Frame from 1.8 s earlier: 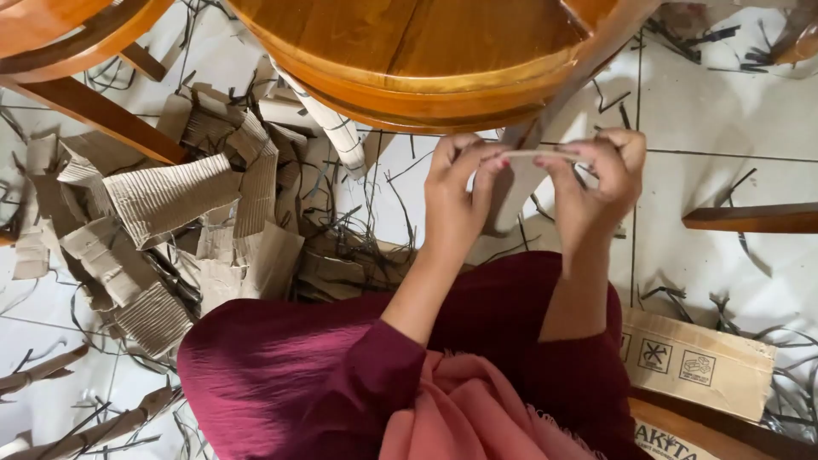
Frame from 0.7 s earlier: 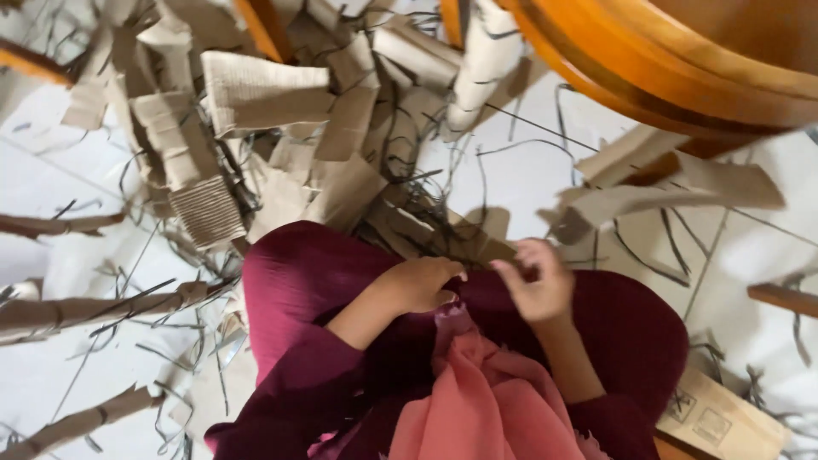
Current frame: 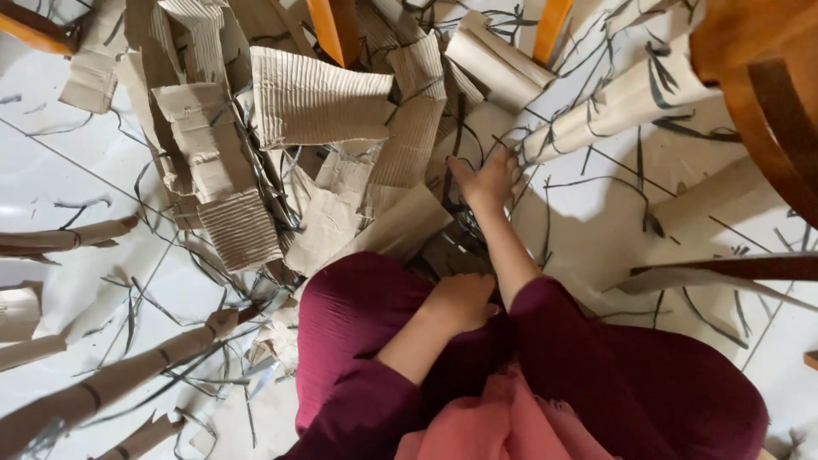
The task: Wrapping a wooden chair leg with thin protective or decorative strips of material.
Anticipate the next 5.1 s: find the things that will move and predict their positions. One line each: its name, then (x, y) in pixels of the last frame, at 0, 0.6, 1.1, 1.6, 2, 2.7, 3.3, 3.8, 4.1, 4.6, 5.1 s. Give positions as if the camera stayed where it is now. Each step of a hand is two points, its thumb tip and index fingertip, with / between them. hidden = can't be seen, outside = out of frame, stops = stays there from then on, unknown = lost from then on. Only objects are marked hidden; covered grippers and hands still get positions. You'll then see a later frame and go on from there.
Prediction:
long brown cardboard strip: (729, 280) (729, 280) (729, 280) (729, 280) (729, 280) (791, 251) (809, 248) (814, 248) outside (803, 240) outside
black plastic tie string: (501, 151) (538, 164) (672, 295) (720, 360) (771, 366) outside outside outside outside (719, 263) (761, 242)
left hand: (497, 305)/(486, 292) (499, 288)/(489, 274) (608, 387)/(623, 380) (720, 359)/(731, 319) (812, 349)/outside outside outside outside outside/(801, 241) (804, 240)/(769, 208) (783, 261)/(791, 270)
right hand: (445, 157)/(501, 149) (522, 182)/(522, 187) (676, 292)/(661, 290) (745, 354)/(721, 354) (792, 381)/(765, 390) outside outside outside outside (815, 248)/outside outside

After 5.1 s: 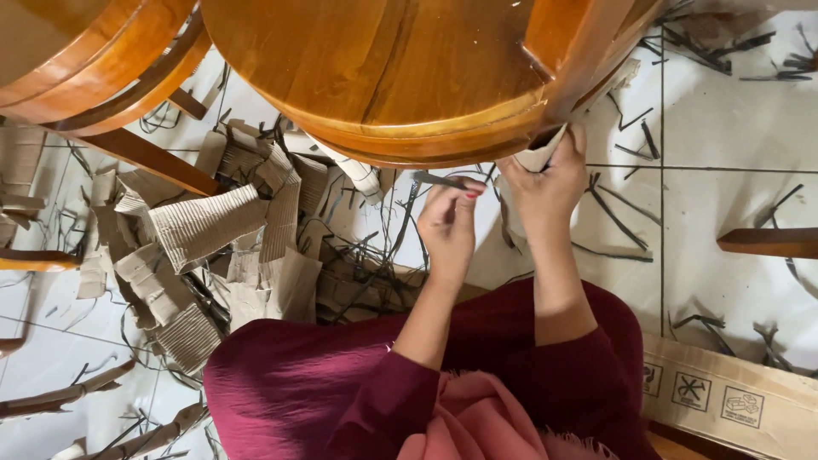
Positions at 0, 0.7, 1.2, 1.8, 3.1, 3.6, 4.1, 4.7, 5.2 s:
long brown cardboard strip: (534, 158) (531, 162) (562, 165) (541, 187) stops
black plastic tie string: (447, 181) (542, 181) (564, 177) (525, 190) (494, 175) (508, 176) (513, 175) (502, 180) (517, 167)
left hand: (475, 187)/(485, 190) (542, 181)/(546, 182) (531, 184)/(550, 168) (519, 185)/(542, 191) (493, 197)/(462, 174) (506, 180)/(509, 167) (463, 214)/(477, 204) (465, 182)/(482, 196) (465, 175)/(467, 184)
right hand: (498, 144)/(536, 129) (558, 156)/(538, 157) (560, 202)/(545, 193) (540, 190)/(538, 176) (528, 175)/(517, 179) (524, 175)/(522, 183) (520, 177)/(520, 180) (523, 173)/(518, 169) (579, 161)/(580, 145)

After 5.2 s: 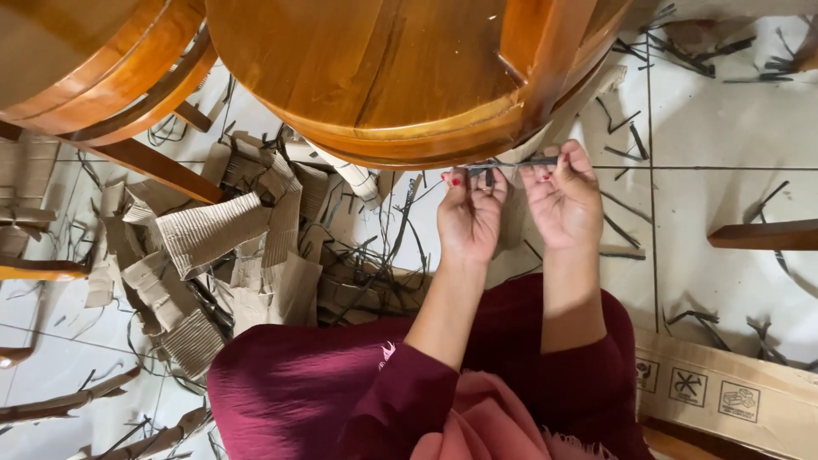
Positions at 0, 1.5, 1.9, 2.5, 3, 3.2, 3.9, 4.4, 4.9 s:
black plastic tie string: (505, 165) (509, 164) (507, 164) (528, 167) (515, 165) (507, 169) (508, 179) (506, 179) (496, 183)
left hand: (456, 174)/(458, 182) (487, 177)/(481, 165) (473, 158)/(479, 161) (506, 169)/(513, 165) (499, 174)/(510, 173) (492, 172)/(502, 173) (501, 203)/(498, 154) (493, 212)/(471, 159) (488, 184)/(445, 148)
right hand: (563, 157)/(563, 141) (564, 153)/(565, 159) (567, 152)/(563, 163) (505, 186)/(503, 195) (513, 166)/(518, 156) (513, 168)/(512, 170) (513, 177)/(509, 169) stops

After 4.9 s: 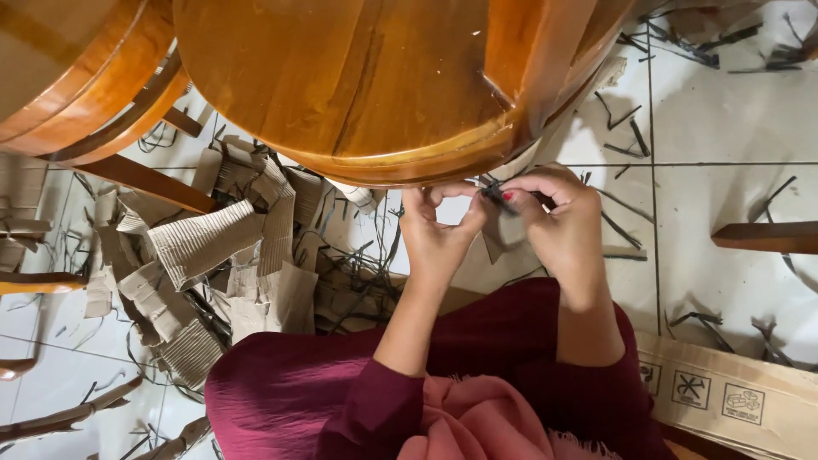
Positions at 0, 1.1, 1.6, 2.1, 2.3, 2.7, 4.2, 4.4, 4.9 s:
black plastic tie string: (493, 192) (518, 190) stops
black plastic tie string: hidden hidden hidden (364, 259) (370, 252) (394, 237) (484, 209) (508, 243) (563, 170)
right hand: (505, 187)/(501, 186) (442, 289)/(446, 284) (389, 271)/(386, 267) (360, 277)/(360, 250) (369, 264)/(366, 254) (405, 244)/(405, 257) (491, 233)/(475, 238) (520, 247)/(516, 247) (587, 187)/(576, 182)

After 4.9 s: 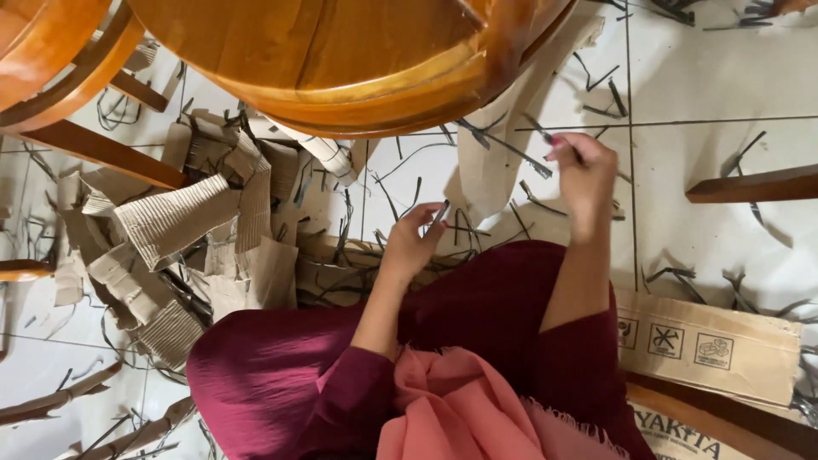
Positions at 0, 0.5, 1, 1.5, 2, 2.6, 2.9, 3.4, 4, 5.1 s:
black plastic tie string: (537, 130) (501, 149) (450, 161) (492, 205) (472, 211) (473, 186) (473, 182) (467, 178) (469, 183) (483, 180)
left hand: (443, 226)/(444, 207) (436, 131)/(433, 127) (435, 164)/(444, 166) (455, 208)/(456, 210) (474, 192)/(491, 190) (476, 188)/(474, 177) (475, 188)/(471, 174) (472, 179)/(457, 147) (469, 194)/(472, 194) (433, 165)/(443, 152)
right hand: (560, 147)/(549, 141) (495, 136)/(511, 145) (504, 147)/(504, 146) (507, 181)/(506, 179) (483, 206)/(478, 211) (484, 195)/(480, 188) (481, 189)/(476, 178) (482, 190)/(469, 190) (482, 196)/(478, 194) (522, 166)/(522, 174)

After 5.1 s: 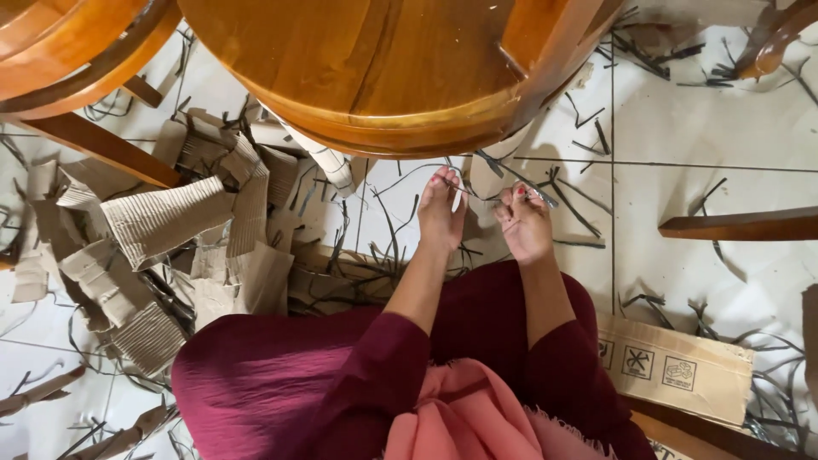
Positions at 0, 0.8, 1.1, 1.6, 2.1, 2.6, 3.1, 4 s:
left hand: (437, 180)/(446, 168) (484, 194)/(479, 195) (481, 202)/(486, 200) (481, 200)/(481, 201) (475, 196)/(466, 179) (476, 210)/(466, 200) (477, 202)/(470, 194) (473, 199)/(459, 203)
right hand: (521, 187)/(520, 195) (518, 197)/(516, 204) (491, 214)/(487, 213) (489, 200)/(488, 201) (495, 200)/(479, 197) (492, 202)/(485, 200) (488, 204)/(485, 201) (490, 207)/(483, 208)

